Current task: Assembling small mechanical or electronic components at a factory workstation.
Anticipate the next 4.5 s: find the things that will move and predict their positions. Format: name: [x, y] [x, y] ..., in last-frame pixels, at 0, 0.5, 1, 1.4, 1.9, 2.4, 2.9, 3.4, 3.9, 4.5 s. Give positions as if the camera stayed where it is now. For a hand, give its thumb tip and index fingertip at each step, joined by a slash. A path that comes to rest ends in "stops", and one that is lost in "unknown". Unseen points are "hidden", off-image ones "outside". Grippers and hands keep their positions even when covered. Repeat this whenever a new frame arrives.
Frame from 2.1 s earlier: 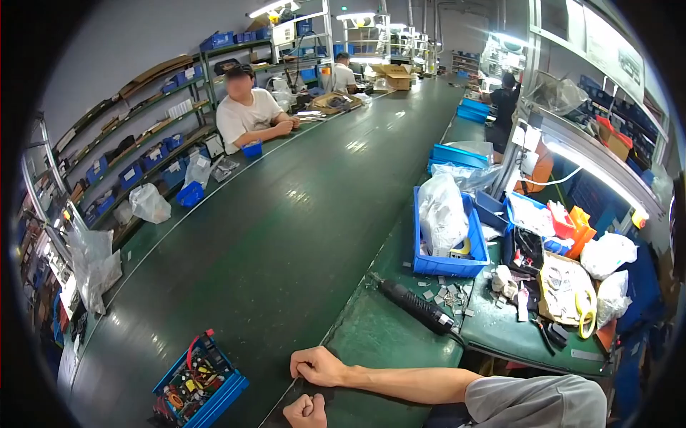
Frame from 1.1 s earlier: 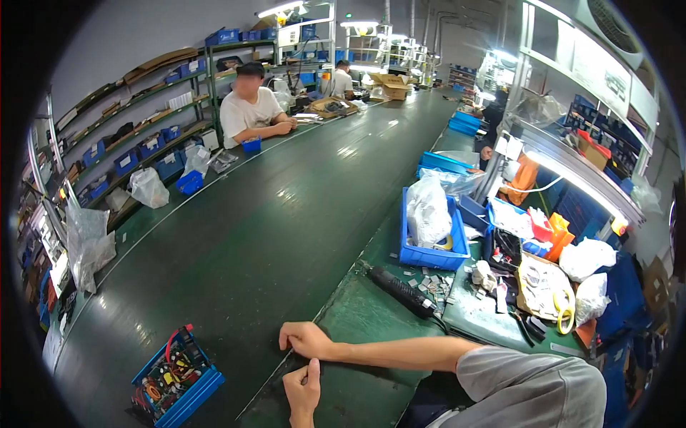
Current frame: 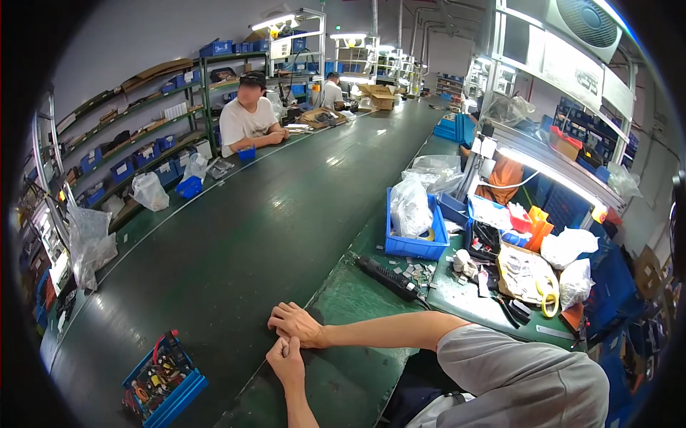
right hand: [275, 331]/[271, 326] [275, 330]/[269, 326] [276, 327]/[270, 322] [277, 318]/[276, 313] stops

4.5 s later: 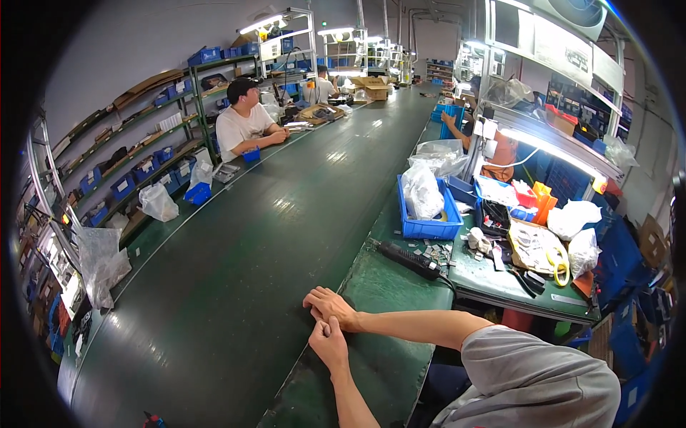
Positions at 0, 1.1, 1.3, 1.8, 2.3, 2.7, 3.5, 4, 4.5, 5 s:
left hand: [330, 317]/[324, 336] [330, 318]/[325, 338] [330, 318]/[325, 337] [330, 318]/[324, 338] [330, 319]/[325, 339] [330, 318]/[324, 338] [324, 316]/[317, 337] [321, 316]/[317, 335] [322, 319]/[317, 337] [318, 331]/[312, 350]
right hand: [311, 311]/[305, 306] [311, 312]/[305, 307] [311, 313]/[305, 308] [310, 313]/[305, 309] [310, 313]/[304, 309] [310, 313]/[304, 308] [311, 310]/[306, 304] [309, 312]/[300, 302] [309, 317]/[299, 306] [315, 298]/[309, 289]

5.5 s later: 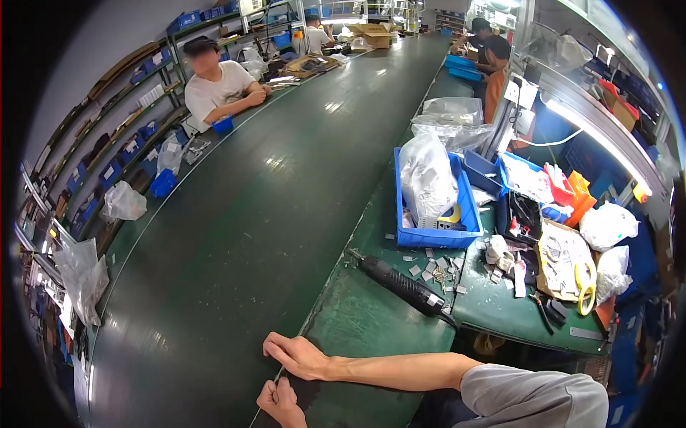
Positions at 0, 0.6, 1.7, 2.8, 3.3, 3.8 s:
left hand: [279, 378]/[273, 401] [282, 373]/[276, 395] [282, 373]/[277, 395] outside outside outside
right hand: [267, 347]/[266, 349] [272, 329]/[276, 340] [269, 337]/[274, 348] [263, 337]/[278, 362] [270, 319]/[277, 348] [291, 350]/[307, 369]

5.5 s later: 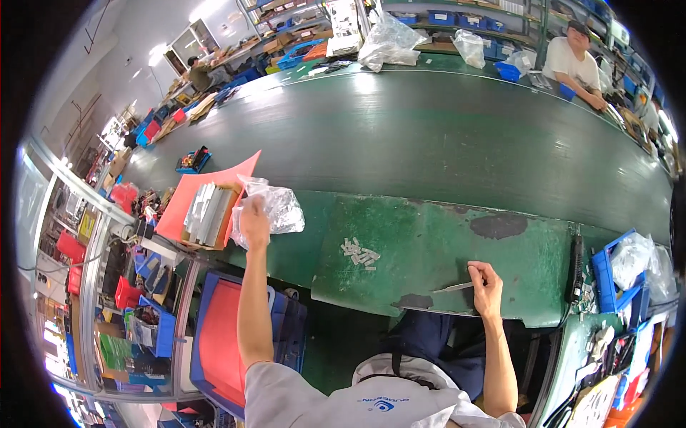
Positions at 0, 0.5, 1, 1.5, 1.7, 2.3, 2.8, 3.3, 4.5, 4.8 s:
metal tweezers: [456, 288] [449, 288] [455, 290] [461, 279] [474, 259] [477, 254] stops
clear plastic bag of small metal parts: [281, 210] [267, 212] [278, 213] [276, 210] [277, 221] [279, 222] [289, 221] [286, 206] stops
small narrow clear plastic bag: hidden hidden hidden hidden hidden hidden hidden hidden [281, 242] [429, 111]
left hand: [257, 203]/[254, 202] [221, 210]/[212, 204] [240, 190]/[231, 192] [229, 208]/[234, 212] [238, 230]/[245, 234] [274, 243]/[278, 243] [258, 220]/[272, 227] [277, 204]/[279, 209] [288, 203]/[286, 203] [281, 206]/[278, 199]
right hand: [468, 269]/[467, 265] [466, 269]/[464, 265] [470, 271]/[469, 267] [478, 261]/[477, 259] [494, 248]/[494, 246] [291, 222]/[293, 218] [264, 214]/[277, 214] [276, 228]/[278, 226] [363, 228]/[374, 224] [454, 149]/[458, 130]

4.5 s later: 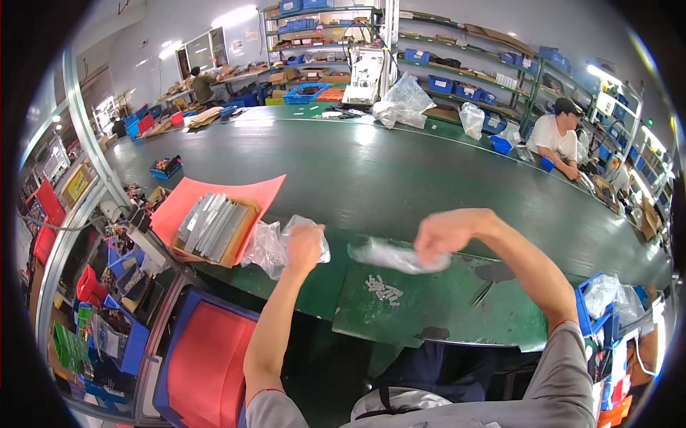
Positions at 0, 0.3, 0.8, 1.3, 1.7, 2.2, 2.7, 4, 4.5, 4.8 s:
clear plastic bag of small metal parts: [308, 241] [311, 240] [312, 245] [312, 245] [312, 245] [312, 245] [312, 245] [307, 262] [336, 269] [338, 273]
small pinkish plastic bag of parts: [264, 247] [264, 247] [264, 247] [263, 244] [270, 262] [264, 257] [265, 250] stops
small narrow clear plastic bag: [394, 256] [470, 175] stops
left hand: [314, 233]/[311, 233] [308, 234]/[304, 228] [291, 254]/[287, 252] [288, 240]/[280, 233] [278, 228]/[265, 214] [270, 222]/[267, 226] [299, 255]/[292, 240] [293, 241]/[287, 243] [318, 263]/[304, 256] [319, 259]/[307, 254]
right hand: [419, 261]/[422, 260] [471, 209]/[473, 194] [468, 273]/[471, 255] [504, 314]/[506, 306] [502, 313]/[502, 309] stops

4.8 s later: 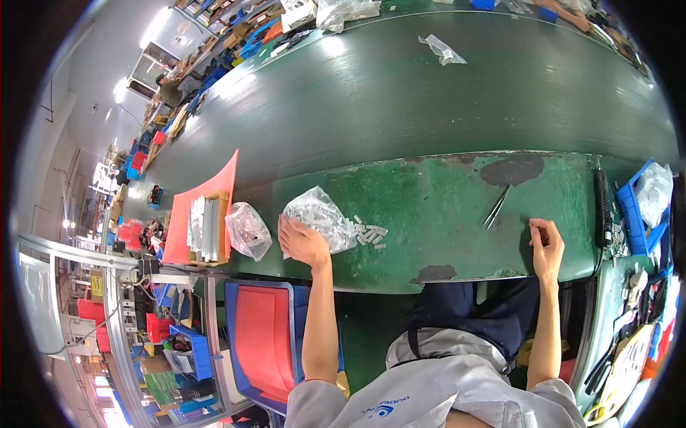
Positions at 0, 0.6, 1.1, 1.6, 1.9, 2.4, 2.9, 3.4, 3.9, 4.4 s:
clear plastic bag of small metal parts: [319, 220] [327, 206] [322, 203] [323, 202] [322, 206] [313, 211] [313, 211] [313, 211] [326, 209] [310, 206]
left hand: [290, 218]/[282, 215] [288, 188]/[291, 206] [283, 193]/[285, 202] [281, 190]/[282, 197] [315, 198]/[295, 194] [341, 220]/[342, 214] [352, 207]/[336, 205] [367, 226]/[351, 209] [295, 191]/[282, 207] [278, 186]/[270, 198]

